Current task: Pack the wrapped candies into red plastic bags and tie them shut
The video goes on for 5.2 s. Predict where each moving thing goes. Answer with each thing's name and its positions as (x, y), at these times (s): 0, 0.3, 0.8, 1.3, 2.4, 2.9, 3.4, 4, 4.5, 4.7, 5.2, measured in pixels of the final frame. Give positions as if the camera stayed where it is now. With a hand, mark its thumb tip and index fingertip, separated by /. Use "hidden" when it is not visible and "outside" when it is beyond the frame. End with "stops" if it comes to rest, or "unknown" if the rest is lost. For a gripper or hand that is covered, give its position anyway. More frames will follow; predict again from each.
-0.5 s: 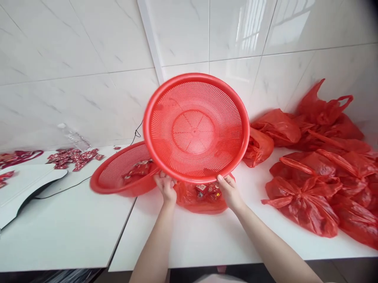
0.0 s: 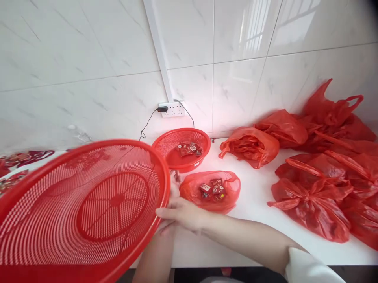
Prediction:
red plastic colander basket: (89, 211) (76, 230) (93, 200) stops
red plastic colander basket: (167, 152) (180, 145) stops
red plastic bag with candies: (211, 192) (211, 192) (211, 192) (211, 192) (212, 181) (213, 154) (213, 160) (216, 158) (216, 171) (218, 180) (218, 176)
bunch of wrapped candies: (175, 154) (189, 146) stops
right hand: (155, 211)/(149, 221) (124, 228)/(119, 239) (155, 217)/(150, 216) (232, 185)/(229, 180) (239, 173)/(236, 162) (223, 144)/(221, 142) (216, 155)/(213, 153) (220, 150)/(217, 149) (230, 165)/(230, 166) (223, 165)/(223, 165) (219, 161)/(219, 160)

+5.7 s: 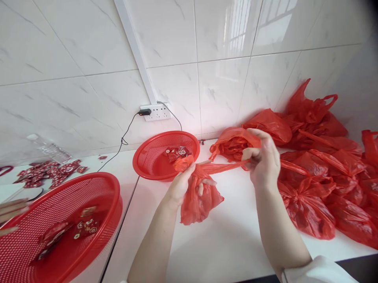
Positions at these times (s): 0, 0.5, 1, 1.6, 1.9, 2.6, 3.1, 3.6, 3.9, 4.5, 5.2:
red plastic bag with candies: (200, 197) (193, 185) (192, 186) (199, 199) (199, 196) (201, 194) (203, 202) (209, 183) (216, 197) (211, 202) (355, 152)
left hand: (196, 162)/(210, 165) (190, 161)/(201, 158) (183, 158)/(194, 159) (200, 191)/(198, 182) (198, 182)/(193, 177) (201, 180)/(203, 177) (198, 176)/(203, 185) (186, 170)/(190, 178) (198, 179)/(197, 184) (199, 182)/(199, 179) (201, 181)/(199, 179)
right hand: (262, 139)/(246, 134) (213, 168)/(214, 169) (207, 177)/(212, 184) (206, 182)/(198, 161) (203, 185)/(195, 162) (208, 171)/(208, 172) (216, 165)/(221, 164) (233, 159)/(233, 158) (222, 178)/(222, 173) (217, 217)/(202, 207) (339, 158)/(345, 144)

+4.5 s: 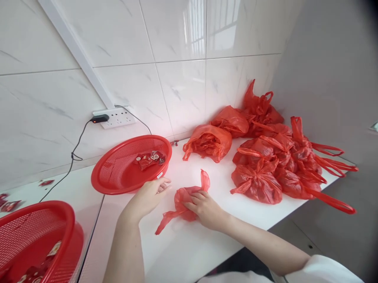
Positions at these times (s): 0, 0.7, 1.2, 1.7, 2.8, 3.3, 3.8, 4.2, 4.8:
red plastic bag with candies: (187, 203) (286, 135) (275, 135) (275, 135) (275, 135) hidden hidden hidden hidden
red plastic bag: hidden hidden hidden hidden hidden (180, 173) (180, 180) (170, 236) (175, 267)
bundle of empty red plastic bags: (209, 142) (209, 142) (209, 142) (209, 142) (210, 151) (207, 154) (217, 149) (218, 151) (217, 153)
left hand: (171, 186)/(172, 183) (173, 185)/(173, 183) (174, 186)/(174, 183) (175, 188)/(175, 185) (185, 184)/(187, 176) (169, 180)/(176, 173) (147, 205)/(155, 204) (144, 227)/(149, 210) (170, 271)/(176, 272)
right hand: (195, 216)/(179, 210) (279, 141)/(281, 131) (276, 138)/(276, 127) (204, 155)/(201, 145) (199, 167)/(194, 168) (200, 167)/(194, 159) (200, 159)/(200, 154) (202, 160)/(203, 160) (171, 197)/(171, 199)

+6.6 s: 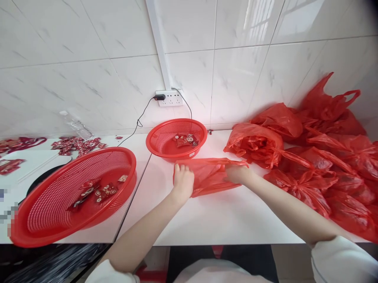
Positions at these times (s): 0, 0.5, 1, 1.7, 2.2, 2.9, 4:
red plastic colander basket: (177, 139) (177, 139) (177, 139) (177, 139) (177, 141) (192, 131) (187, 131)
red plastic bag: (210, 176) (203, 184) (202, 188) (201, 186) stops
bunch of wrapped candies: (186, 140) (186, 140) (186, 140) (186, 140) (186, 140) (205, 151) (201, 149)
left hand: (192, 180)/(189, 174) (202, 198)/(205, 177) (199, 181)/(196, 170) (166, 163)/(175, 164) (169, 154)/(174, 157) (182, 167)/(187, 163) (184, 166)/(186, 162)
right hand: (222, 176)/(223, 172) (213, 189)/(204, 172) (199, 187)/(200, 169) (201, 186)/(202, 175) (195, 161)/(194, 163) (217, 145)/(214, 143) (201, 159)/(196, 161)

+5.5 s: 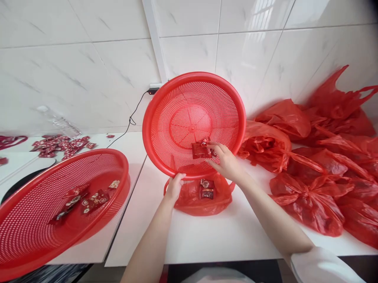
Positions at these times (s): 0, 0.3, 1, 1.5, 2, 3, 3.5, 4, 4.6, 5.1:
red plastic colander basket: (64, 209) (64, 209) (64, 209) (64, 209) (64, 209) (64, 209) (64, 209) (64, 209) (55, 211) (127, 160)
red plastic colander basket: (194, 126) (207, 127) (189, 127) (180, 125) (191, 130) (187, 125) (177, 128) (177, 119) (251, 81) (197, 96)
bunch of wrapped candies: (203, 149) (210, 153) (205, 155) (199, 153) (203, 171) (199, 192) stops
left hand: (186, 173)/(187, 168) (191, 177)/(194, 172) (184, 173)/(187, 169) (178, 171)/(182, 164) (181, 172)/(188, 170) (181, 172)/(186, 167) (176, 169)/(182, 166) (173, 167)/(177, 161) (143, 171)/(132, 171) (164, 170)/(161, 169)
right hand: (207, 159)/(206, 148) (214, 154)/(215, 151) (207, 167)/(206, 169) (202, 178)/(197, 168) (205, 182)/(197, 166) (201, 170)/(194, 163) (203, 170)/(194, 165) (214, 148)/(208, 149) (250, 132)/(243, 136) (238, 141)/(228, 146)

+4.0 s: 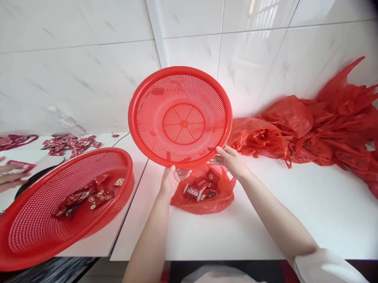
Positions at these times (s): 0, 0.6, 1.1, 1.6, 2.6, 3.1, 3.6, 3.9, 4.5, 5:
red plastic colander basket: (68, 207) (63, 207) (130, 157) (176, 142) (174, 136) stops
red plastic colander basket: (180, 118) (254, 79) (200, 94) (34, 242) (66, 206) stops
red plastic bag: (203, 193) (203, 193) (203, 193) (203, 193) (202, 192) (218, 180) (212, 198) (210, 187) (210, 172) (216, 175)
left hand: (176, 165)/(180, 160) (147, 169)/(136, 169) (167, 168)/(164, 167) (177, 167)/(179, 161) (172, 194)/(165, 200) (159, 147)/(155, 127) (210, 148)/(212, 157) (205, 144)/(215, 151) (205, 143)/(214, 147) (203, 145)/(213, 146)
right hand: (216, 146)/(211, 148) (253, 131)/(246, 134) (241, 139)/(231, 145) (133, 206)/(131, 221) (228, 174)/(229, 157) (260, 119)/(258, 110) (217, 147)/(205, 139) (222, 145)/(218, 146) (228, 158)/(223, 157) (213, 166)/(206, 152)

